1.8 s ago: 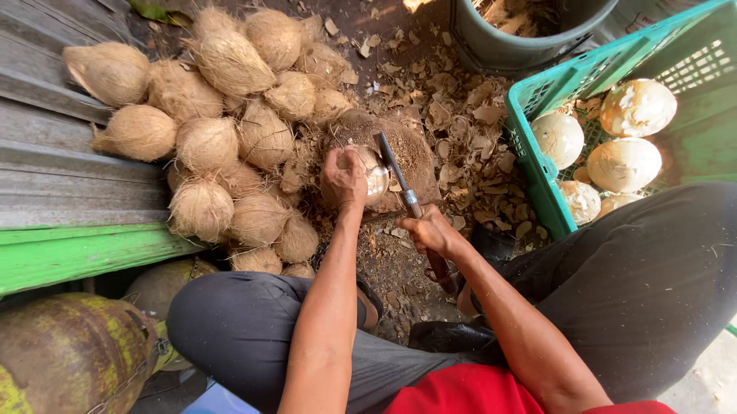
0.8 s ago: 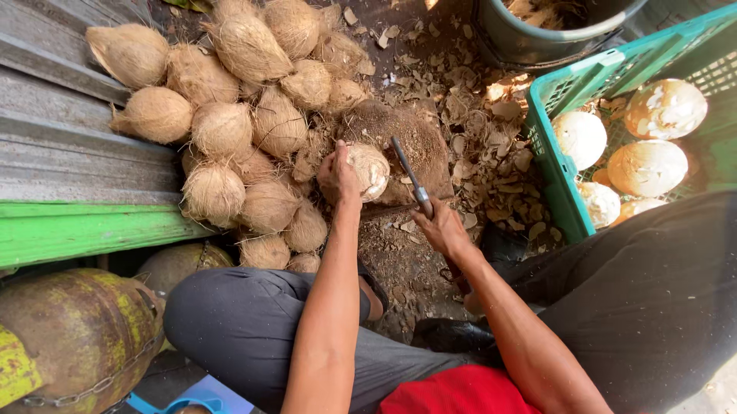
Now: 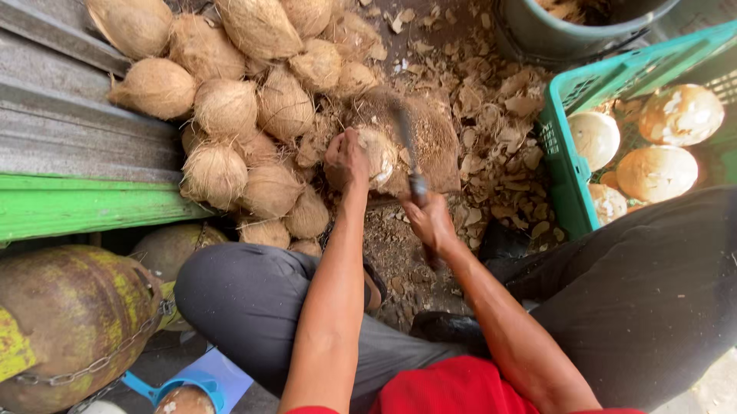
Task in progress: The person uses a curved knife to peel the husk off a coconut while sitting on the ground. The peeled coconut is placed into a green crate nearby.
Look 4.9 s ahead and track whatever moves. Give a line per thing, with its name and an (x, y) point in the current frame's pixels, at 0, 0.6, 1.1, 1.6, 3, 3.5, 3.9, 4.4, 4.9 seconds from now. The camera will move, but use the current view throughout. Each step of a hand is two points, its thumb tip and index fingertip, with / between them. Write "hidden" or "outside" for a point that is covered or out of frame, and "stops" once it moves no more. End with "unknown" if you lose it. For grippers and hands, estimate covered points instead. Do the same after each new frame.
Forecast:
long knife with wooden handle: (417, 184) (433, 168) (429, 178) (421, 188) (415, 176) (419, 183) stops
right hand: (404, 196)/(410, 209) (410, 186)/(420, 203) (406, 187)/(414, 202) (407, 205)/(421, 220) (405, 193)/(413, 206) (405, 187)/(410, 205) (409, 199)/(418, 214) stops

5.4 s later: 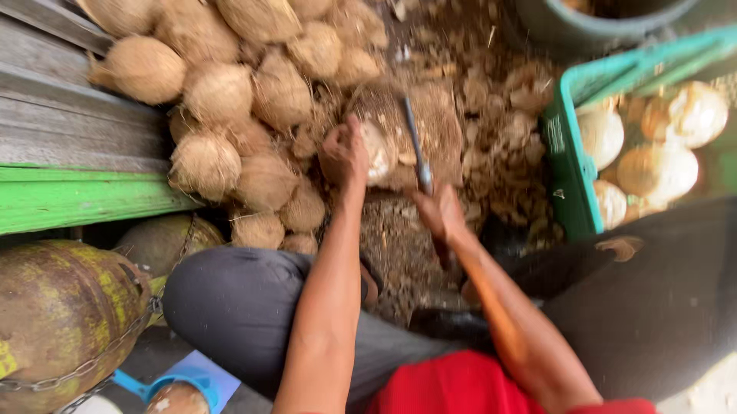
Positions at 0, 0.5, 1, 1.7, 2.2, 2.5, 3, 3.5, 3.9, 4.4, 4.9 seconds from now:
long knife with wooden handle: (424, 173) (415, 187) (415, 186) (466, 152) (420, 172) (422, 177) (411, 174) (422, 170) stops
left hand: (354, 118)/(359, 135) (357, 134)/(354, 144) (359, 135)/(352, 138) (368, 129)/(352, 125) (354, 107)/(358, 131) (349, 114)/(353, 131) (344, 114)/(355, 134) (350, 118)/(355, 134) (351, 121)/(355, 140) (346, 123)/(352, 133) (342, 125)/(349, 140)
right hand: (414, 193)/(425, 207) (403, 201)/(416, 213) (410, 198)/(423, 214) (444, 167)/(449, 171) (411, 190)/(419, 199) (405, 185)/(417, 201) (401, 185)/(415, 204) (404, 181)/(415, 198) (408, 181)/(417, 198) (410, 181)/(422, 194) (411, 182)/(421, 200)

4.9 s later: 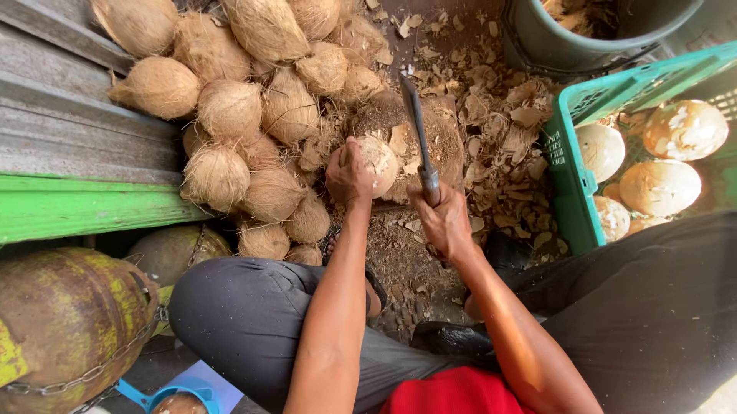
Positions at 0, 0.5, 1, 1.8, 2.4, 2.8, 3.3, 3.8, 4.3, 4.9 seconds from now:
left hand: (348, 139)/(355, 154) (353, 142)/(355, 150) (356, 139)/(353, 150) (363, 139)/(340, 135) (359, 136)/(359, 140) (370, 139)/(369, 146) (365, 140)/(362, 140) (359, 143)/(362, 150) (357, 136)/(352, 146) (357, 141)/(349, 145)
right hand: (415, 194)/(424, 212) (411, 195)/(424, 213) (411, 198)/(416, 215) (406, 207)/(413, 215) (415, 201)/(420, 217) (421, 193)/(427, 210) (421, 197)/(430, 214) (422, 198)/(426, 213) (417, 198)/(427, 214) (411, 193)/(417, 206)

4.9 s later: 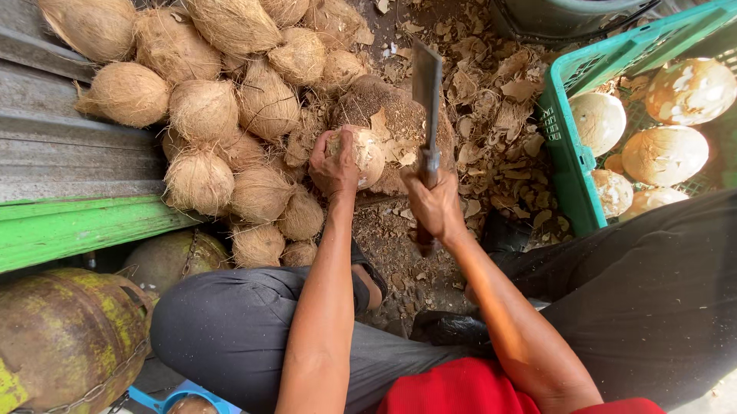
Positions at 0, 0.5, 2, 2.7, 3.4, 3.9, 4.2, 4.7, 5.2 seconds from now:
long knife with wooden handle: (428, 159) (434, 162) (413, 170) (403, 171) (401, 172) (425, 154) (417, 179) (409, 176) (430, 168)
left hand: (345, 129)/(338, 133) (353, 137)/(318, 146) (333, 116)/(345, 130) (335, 126)/(350, 143) (336, 126)/(350, 144) (337, 123)/(350, 145) (337, 127)/(350, 146) (356, 118)/(347, 136) (351, 123)/(353, 133)
right hand: (405, 179)/(412, 192) (426, 183)/(430, 188) (396, 189)/(409, 202) (395, 188)/(409, 202) (397, 189)/(407, 202) (405, 179)/(415, 190) (403, 193)/(413, 209) (402, 195)/(414, 202) (421, 186)/(430, 178)

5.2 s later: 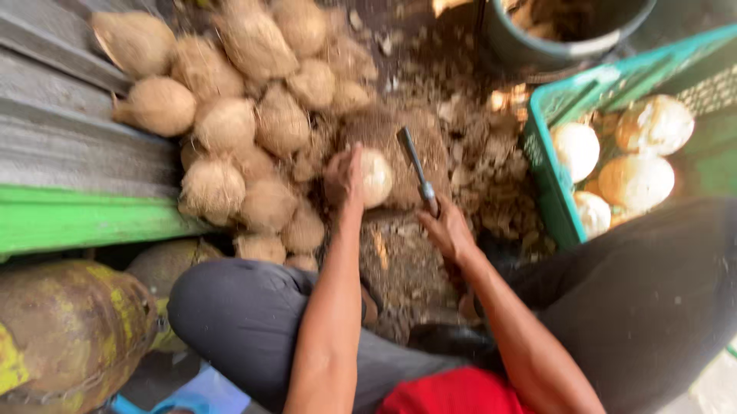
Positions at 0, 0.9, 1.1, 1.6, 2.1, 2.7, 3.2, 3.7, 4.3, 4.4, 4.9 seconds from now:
long knife with wooden handle: (426, 191) (416, 192) (409, 197) (410, 192) (411, 189) (407, 202) (422, 187) (402, 207) (403, 207) (400, 206) (427, 186)
left hand: (354, 148)/(355, 158) (348, 145)/(358, 163) (347, 145)/(358, 163) (348, 146)/(356, 167) (345, 148)/(353, 170) (343, 147)/(353, 167) (344, 150)/(355, 167) (348, 146)/(348, 166) (350, 134)/(345, 146) (350, 141)/(347, 153) (340, 140)/(347, 165)
right hand: (417, 207)/(426, 201) (407, 207)/(412, 218) (402, 205)/(410, 220) (398, 202)/(408, 221) (399, 210)/(415, 222) (397, 213)/(405, 226) (406, 206)/(419, 223) (390, 223)/(405, 236) (395, 219)/(404, 230) (392, 219)/(405, 230) (411, 202)/(421, 216)

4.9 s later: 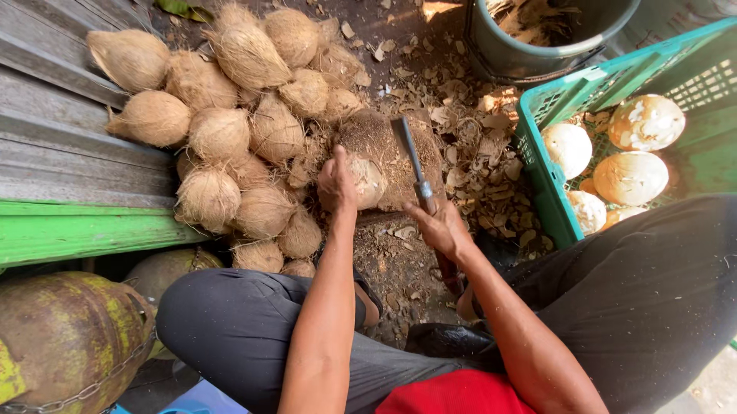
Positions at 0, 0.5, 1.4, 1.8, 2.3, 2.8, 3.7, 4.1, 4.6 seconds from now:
long knife with wooden handle: (423, 190) (405, 199) (407, 203) (420, 192) (412, 205) (404, 218) (426, 182) (435, 181) (421, 189)
left hand: (336, 147)/(344, 171) (338, 151)/(346, 159) (342, 159)/(351, 173) (343, 158)/(353, 165) (342, 161)/(349, 165) (343, 156)/(343, 163) (365, 159)/(336, 156) (346, 153)/(317, 159) (340, 150)/(343, 155)
right hand: (407, 206)/(418, 220) (394, 214)/(409, 227) (399, 223)/(412, 234) (406, 209)/(418, 222) (403, 225)/(415, 238) (392, 241)/(403, 253) (409, 202)/(420, 214) (415, 199)/(424, 212) (410, 207)/(418, 217)

